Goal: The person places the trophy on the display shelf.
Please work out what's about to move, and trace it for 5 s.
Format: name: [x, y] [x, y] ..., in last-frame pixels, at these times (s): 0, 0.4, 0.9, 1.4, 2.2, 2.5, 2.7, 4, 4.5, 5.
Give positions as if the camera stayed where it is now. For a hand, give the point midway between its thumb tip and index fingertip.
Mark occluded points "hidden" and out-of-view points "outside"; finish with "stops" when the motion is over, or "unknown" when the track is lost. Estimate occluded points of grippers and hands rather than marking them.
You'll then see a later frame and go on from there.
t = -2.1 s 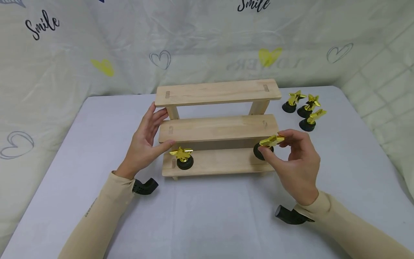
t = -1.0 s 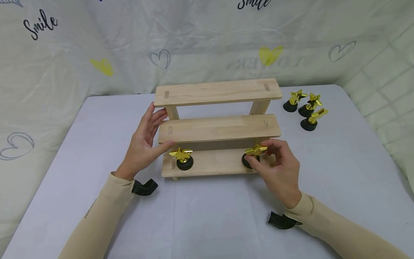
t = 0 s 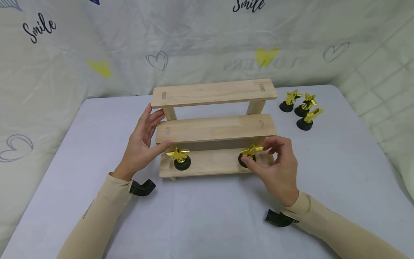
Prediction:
right hand: [260, 151] [268, 146] [319, 113] [331, 99] [325, 103] [322, 107] [321, 108] [319, 112] stops

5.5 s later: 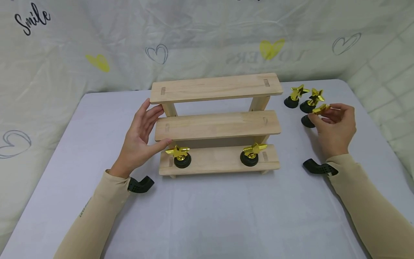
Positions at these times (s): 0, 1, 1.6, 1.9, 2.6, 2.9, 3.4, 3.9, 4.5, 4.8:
gold star trophy with black base: [314, 115] [313, 112] [308, 109] [305, 106] [282, 102] [264, 105] [235, 105] [201, 110] [175, 115] [174, 117]
right hand: [327, 109] [326, 105] [322, 101] [321, 98] [300, 94] [280, 96] [248, 98] [212, 103] [182, 107] [181, 108]

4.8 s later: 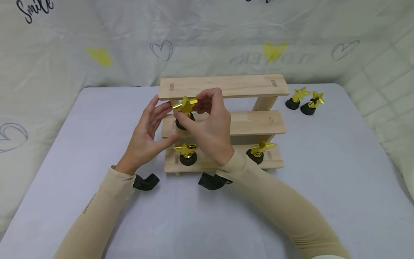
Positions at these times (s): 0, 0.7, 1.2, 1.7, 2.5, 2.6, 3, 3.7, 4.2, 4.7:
right hand: [192, 105] [191, 108] [190, 109] [189, 110] [190, 108] [192, 107] [210, 104] [324, 89] [341, 87] [351, 84]

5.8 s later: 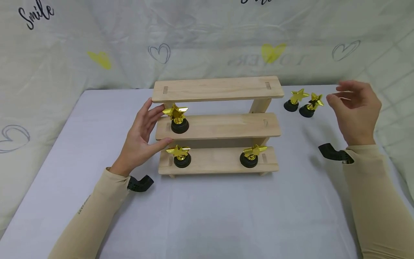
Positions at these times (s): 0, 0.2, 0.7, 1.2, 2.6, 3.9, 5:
right hand: [341, 89] [341, 90] [332, 97] [326, 100] [324, 104] [329, 103] [326, 100]

